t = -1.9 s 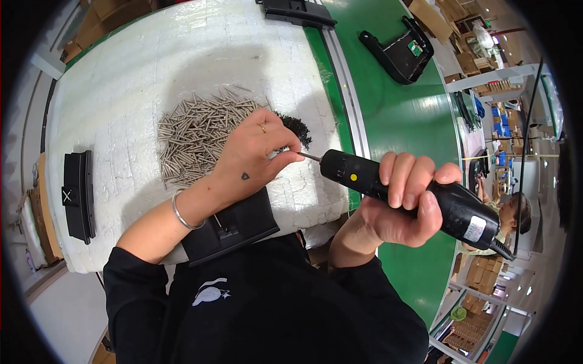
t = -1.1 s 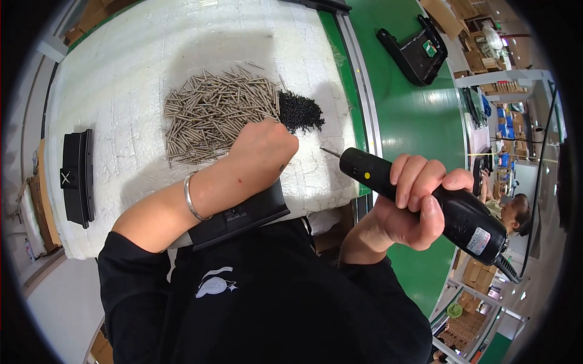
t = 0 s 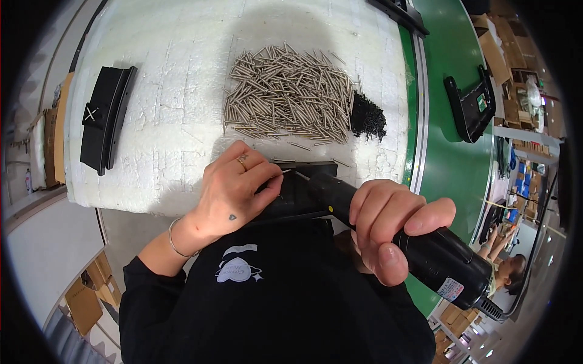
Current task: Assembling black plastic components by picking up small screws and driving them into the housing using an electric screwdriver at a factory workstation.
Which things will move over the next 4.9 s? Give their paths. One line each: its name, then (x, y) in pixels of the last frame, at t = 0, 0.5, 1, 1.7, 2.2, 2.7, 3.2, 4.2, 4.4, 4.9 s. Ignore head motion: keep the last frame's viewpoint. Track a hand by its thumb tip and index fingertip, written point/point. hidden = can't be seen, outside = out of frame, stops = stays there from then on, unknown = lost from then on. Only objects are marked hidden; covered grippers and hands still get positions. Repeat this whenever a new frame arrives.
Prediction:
black electric screwdriver: (405, 238) (389, 234) (373, 231) (398, 331) (445, 280) (444, 249) (441, 255) (454, 223) (433, 211) (432, 186)
black plastic housing: (287, 191) (289, 191) (288, 191) (286, 177) (141, 101) (107, 115) (193, 59) (441, 269) stops
black plastic housing: (107, 118) (107, 118) (107, 118) (107, 118) (107, 118) (91, 109) (163, 30) (441, 263) stops
black plastic housing: (399, 13) (399, 13) (399, 13) (399, 13) (399, 13) (399, 13) (399, 13) (407, 7) (396, 16) outside
left hand: (274, 180)/(275, 173) (277, 178)/(276, 173) (280, 187)/(279, 185) (264, 208)/(268, 130) (143, 127)/(124, 77) (120, 138)/(71, 90) (149, 139)/(178, 73) (406, 25)/(403, 11) (393, 17)/outside outside
right hand: (373, 250)/(417, 231) (353, 247)/(396, 230) (308, 226)/(353, 204) unknown

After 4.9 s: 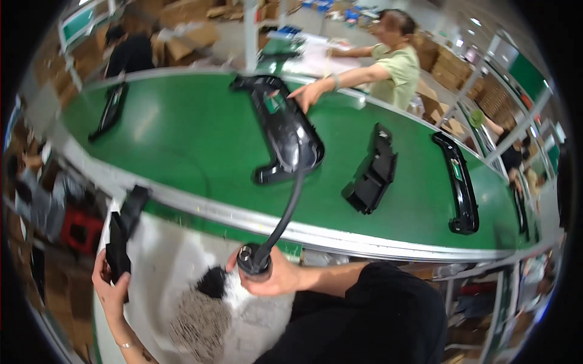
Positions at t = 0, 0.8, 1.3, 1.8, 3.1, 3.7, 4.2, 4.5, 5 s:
black electric screwdriver: (254, 261) (254, 270) (246, 259) (245, 267) (256, 309) (255, 337) outside outside outside
black plastic housing: (118, 255) (266, 342) (266, 342) (266, 342) (266, 342) (266, 342) (264, 343) (263, 345) (261, 349)
left hand: (129, 277)/(109, 249) (248, 307)/(243, 306) (221, 303)/(220, 296) (221, 281)/(217, 276) (227, 298)/(222, 297) (225, 341)/(218, 334) (253, 353)/(245, 353) unknown
right hand: (243, 284)/(238, 272) (244, 274)/(221, 247) (237, 263)/(220, 237) (243, 271)/(228, 236) (270, 320)/(258, 302) (276, 346)/(257, 335) outside outside outside

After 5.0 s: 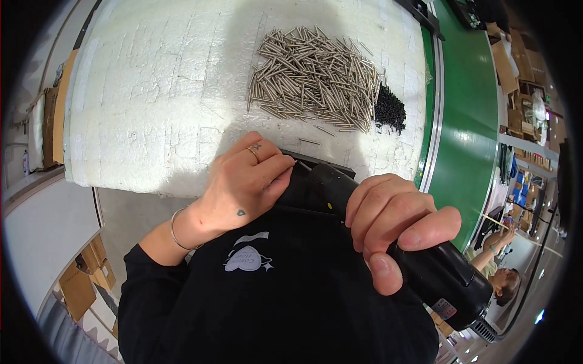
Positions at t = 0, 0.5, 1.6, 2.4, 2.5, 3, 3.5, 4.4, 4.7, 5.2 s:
black electric screwdriver: (403, 238) (389, 243) (474, 200) (467, 247) (463, 252) (458, 238) (433, 249) (404, 245) (395, 242) (447, 243)
black plastic housing: (301, 187) (297, 176) (335, 191) (335, 191) (335, 191) (335, 191) (316, 184) (304, 183) (301, 180) (308, 182)
left hand: (284, 170)/(288, 162) (291, 177)/(295, 170) (346, 152)/(359, 144) (355, 171)/(364, 160) (350, 176)/(364, 163) (299, 140)/(305, 135) (290, 171)/(297, 161) (294, 169)/(299, 161) (296, 172)/(298, 165) (291, 176)/(294, 164)
right hand: (365, 261)/(414, 236) (321, 258)/(371, 238) (473, 201)/(493, 179) (468, 279)/(495, 265) (459, 288)/(489, 271) (449, 251)/(487, 237) (401, 269)/(433, 259) (359, 262)/(396, 252) (343, 260)/(384, 247) (405, 243)/(445, 228)

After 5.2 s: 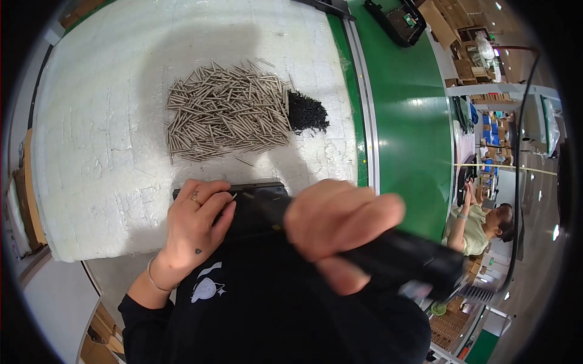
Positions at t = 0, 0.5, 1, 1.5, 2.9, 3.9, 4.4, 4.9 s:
black electric screwdriver: (364, 241) (403, 157) (416, 197) (405, 207) (381, 231) (292, 235) (262, 241) (403, 158)
black plastic housing: (239, 211) (254, 223) (233, 205) (233, 203) (229, 206) (228, 208) (229, 207) (233, 204)
left hand: (228, 208)/(224, 198) (237, 249)/(242, 203) (220, 196)/(231, 172) (257, 218)/(261, 166) (217, 171)/(216, 170) (209, 201)/(206, 196) (218, 208)/(215, 203) (218, 211)/(214, 207)
right hand: (316, 252)/(354, 228) (393, 145)/(408, 123) (435, 214)/(454, 185) (435, 234)/(457, 201) (374, 258)/(416, 228) (275, 262)/(299, 236) (228, 258)/(240, 233) (405, 152)/(423, 124)

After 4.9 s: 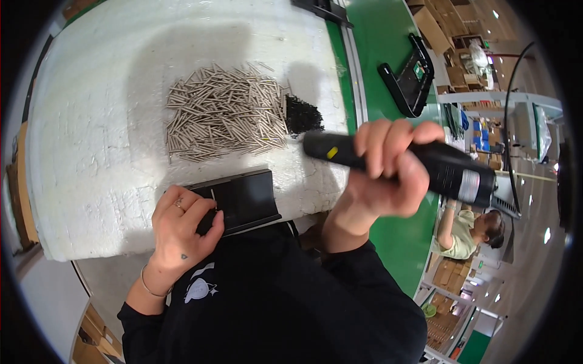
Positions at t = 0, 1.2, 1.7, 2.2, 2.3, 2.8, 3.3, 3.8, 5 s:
black electric screwdriver: (401, 164) (424, 180) (419, 196) (398, 203) (398, 203) (396, 202) (353, 227) (331, 225) (280, 235)
left hand: (214, 212)/(212, 207) (311, 138)/(314, 130) (310, 154)/(307, 148) (222, 129)/(220, 121) (191, 121)/(188, 116) (176, 125)/(176, 119) (208, 194)/(209, 187) (216, 195)/(214, 186) (221, 196)/(221, 191)
right hand: (403, 159)/(421, 133) (429, 180)/(443, 159) (430, 208)/(446, 185) (410, 213)/(429, 186) (410, 209)/(430, 182) (407, 213)/(428, 185) (344, 251)/(385, 215) (306, 244)/(345, 215) (244, 249)/(256, 227)

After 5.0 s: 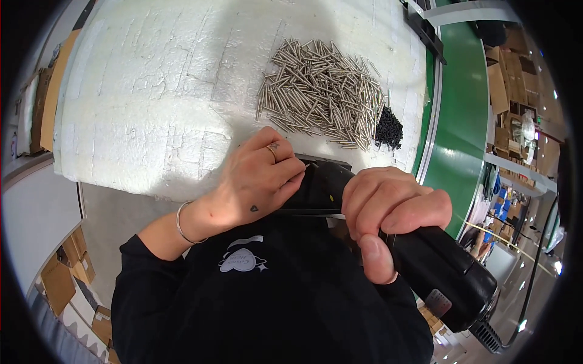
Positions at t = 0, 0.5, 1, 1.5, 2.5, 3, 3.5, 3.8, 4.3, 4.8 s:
black electric screwdriver: (405, 238) (459, 223) (452, 201) (434, 208) (457, 214) (460, 226) (468, 251) (469, 270) (447, 254) (445, 253)
black plastic housing: (302, 187) (294, 185) (137, 35) (129, 64) stops
black plastic housing: (425, 32) (425, 32) (425, 32) (427, 36) (294, 183) (288, 191) stops
left hand: (293, 174)/(299, 169) (286, 206)/(312, 162) (141, 70)/(116, 25) (412, 39)/(416, 10) (282, 215)/(297, 152) (378, 175)/(393, 171) (387, 167)/(399, 166) (386, 181)/(396, 179) (313, 154)/(344, 128) (249, 112)/(259, 104)
right hand: (352, 242)/(391, 226) (474, 240)/(498, 216) (449, 187)/(460, 179) (421, 188)/(435, 185) (460, 201)/(467, 197) (460, 211)/(472, 207) (465, 257)/(483, 246) (463, 287)/(487, 276) (446, 273)/(467, 259) (446, 268)/(466, 253)

